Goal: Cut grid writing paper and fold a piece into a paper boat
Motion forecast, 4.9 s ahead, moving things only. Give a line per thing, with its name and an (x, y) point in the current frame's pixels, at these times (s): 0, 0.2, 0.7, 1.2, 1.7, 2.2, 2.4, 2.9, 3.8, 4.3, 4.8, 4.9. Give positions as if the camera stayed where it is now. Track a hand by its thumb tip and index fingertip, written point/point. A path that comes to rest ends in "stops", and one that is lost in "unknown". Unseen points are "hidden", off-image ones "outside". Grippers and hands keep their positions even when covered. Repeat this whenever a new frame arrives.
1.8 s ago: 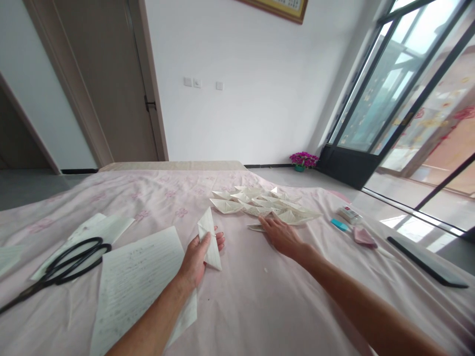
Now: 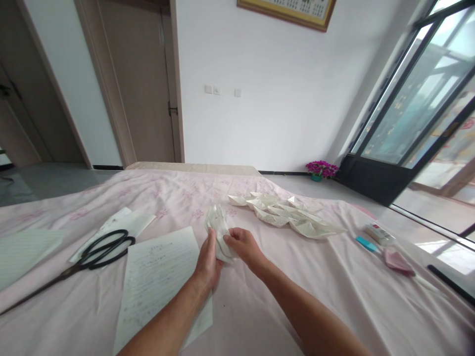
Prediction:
stack of folded paper boats: (217, 235) (218, 236) (217, 237) (223, 239) (222, 246) (223, 240) (224, 240) (224, 244) (223, 242) (228, 247) stops
folded paper boat: (273, 219) (273, 219) (271, 218) (227, 243) (228, 251) hidden hidden hidden hidden hidden hidden hidden
folded paper boat: (312, 230) (312, 230) (312, 230) (312, 230) (315, 231) (266, 229) (240, 241) (232, 245) (230, 243) hidden hidden hidden
folded paper boat: hidden hidden hidden hidden hidden (288, 217) (288, 217) (288, 217) (265, 212) (238, 246) stops
left hand: (217, 229)/(226, 228) (225, 232)/(226, 229) (223, 231)/(224, 230) (225, 231)/(233, 231) (226, 238)/(227, 235) (231, 236)/(230, 232) (229, 232)/(236, 233) (236, 239)/(238, 237) (226, 232)/(227, 234) (235, 242)/(233, 235) (235, 238)/(233, 235) (235, 237)/(233, 235)
right hand: (223, 237)/(224, 244) (230, 237)/(233, 246) (269, 222)/(270, 224) (226, 241)/(229, 248) (293, 238)/(286, 228) (271, 229)/(270, 236) (240, 239)/(242, 245) (231, 246)/(231, 247) (267, 222)/(264, 222) (256, 236)/(256, 225) (321, 234)/(320, 223) (317, 230)/(316, 225)

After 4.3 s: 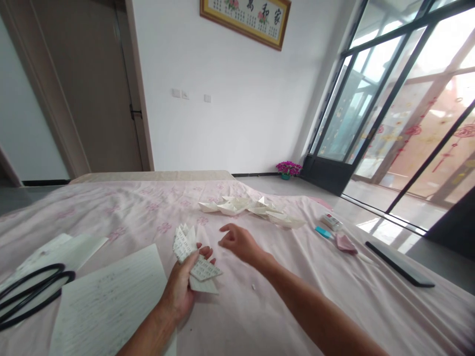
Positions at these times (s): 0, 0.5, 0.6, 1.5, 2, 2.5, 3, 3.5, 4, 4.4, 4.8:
folded paper boat: (292, 222) (289, 223) (286, 222) (199, 268) hidden hidden hidden hidden hidden hidden hidden
folded paper boat: (272, 217) (272, 217) (272, 217) (265, 215) (260, 215) (203, 250) (199, 261) (198, 263) hidden hidden hidden
folded paper boat: hidden hidden hidden hidden (274, 212) (274, 212) (274, 212) (274, 212) (270, 212) (228, 224) (203, 250)
right hand: (226, 242)/(225, 230) (286, 229)/(285, 219) (282, 226)/(281, 221) (264, 225)/(259, 208) (271, 225)/(265, 223) (211, 271)/(206, 269) (211, 269)/(205, 262) (284, 222)/(277, 201) (280, 215)/(276, 214) (234, 229)/(234, 234) (210, 256)/(210, 263)

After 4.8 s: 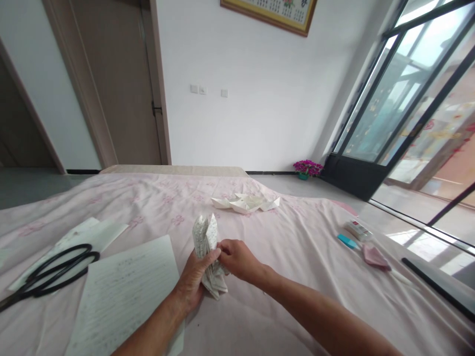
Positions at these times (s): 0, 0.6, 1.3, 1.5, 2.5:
stack of folded paper boats: (209, 256) (205, 258) (206, 256) (205, 256) (200, 256)
folded paper boat: (270, 204) (267, 203) (234, 234) (212, 254) (202, 255)
left hand: (220, 249)/(219, 242) (213, 254)/(209, 240) (208, 241)/(211, 241) (206, 241)/(215, 239) (207, 248)/(204, 239)
right hand: (220, 254)/(220, 261) (273, 208)/(268, 197) (236, 228)/(240, 233) (211, 243)/(216, 246) (227, 207)/(223, 207)

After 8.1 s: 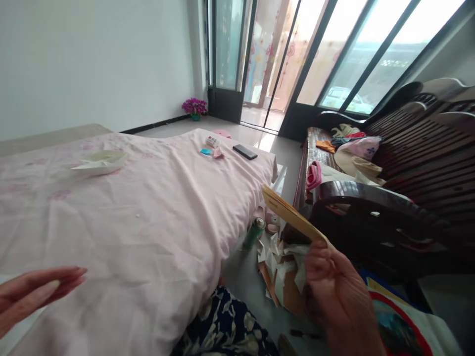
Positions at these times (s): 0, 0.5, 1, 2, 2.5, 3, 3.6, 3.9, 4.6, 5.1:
grid writing notebook with tan cover: (295, 222) (104, 275) outside (40, 265) outside (15, 263) outside outside (34, 275) (33, 277)
right hand: (322, 249)/(322, 242) (103, 280)/(124, 261) (4, 208)/(48, 201) (51, 215)/(69, 214) (75, 267)/(40, 270) (46, 250)/(50, 256) (23, 251)/(27, 245) (19, 243)/(46, 246) (56, 248)/(63, 253) (65, 248)/(65, 253)

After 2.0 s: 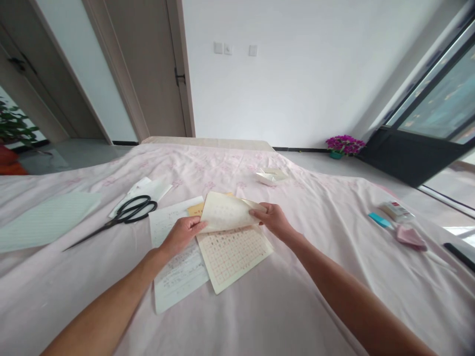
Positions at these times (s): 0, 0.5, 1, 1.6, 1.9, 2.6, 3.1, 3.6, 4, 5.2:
grid writing notebook with tan cover: (230, 237) (217, 227) (222, 224) (219, 219) (223, 220) (228, 244) (228, 244) (234, 247) (227, 248) (222, 248)
left hand: (208, 226)/(205, 232) (196, 210)/(195, 211) (198, 216)/(188, 198) (210, 228)/(209, 234) (209, 231)/(200, 241) (209, 235)/(210, 245) (207, 235)/(213, 239) (195, 267)/(214, 287) (179, 231)/(190, 233) (192, 207)/(193, 211)
right hand: (252, 210)/(254, 214) (249, 265)/(236, 248) (244, 236)/(239, 239) (241, 231)/(239, 225) (245, 226)/(248, 235) (249, 241)/(247, 245) (252, 244)/(247, 246) (253, 226)/(254, 208) (255, 224)/(251, 224) (259, 258)/(251, 251)

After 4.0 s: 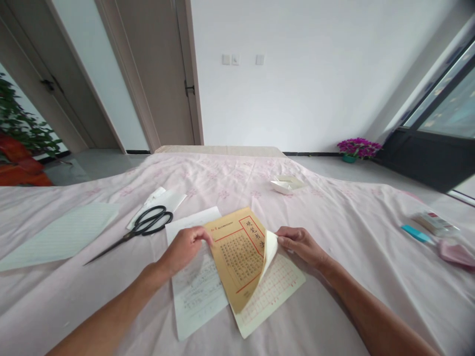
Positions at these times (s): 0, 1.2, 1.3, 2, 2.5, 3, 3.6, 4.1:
grid writing notebook with tan cover: (249, 265) (243, 267) (242, 266) (241, 266) (245, 256) (246, 250) (221, 259) (224, 261)
left hand: (199, 246)/(210, 248) (209, 219)/(210, 223) (208, 219)/(209, 224) (208, 219)/(208, 224) (204, 212)/(212, 219) (223, 222)/(225, 219) (201, 231)/(202, 227) (214, 244)/(208, 227)
right hand: (278, 239)/(273, 239) (288, 281)/(277, 271) (290, 299)/(272, 275) (283, 284)/(274, 289) (289, 222)/(288, 229) (303, 190)/(302, 193) (286, 217)/(284, 215) (278, 213)/(277, 212)

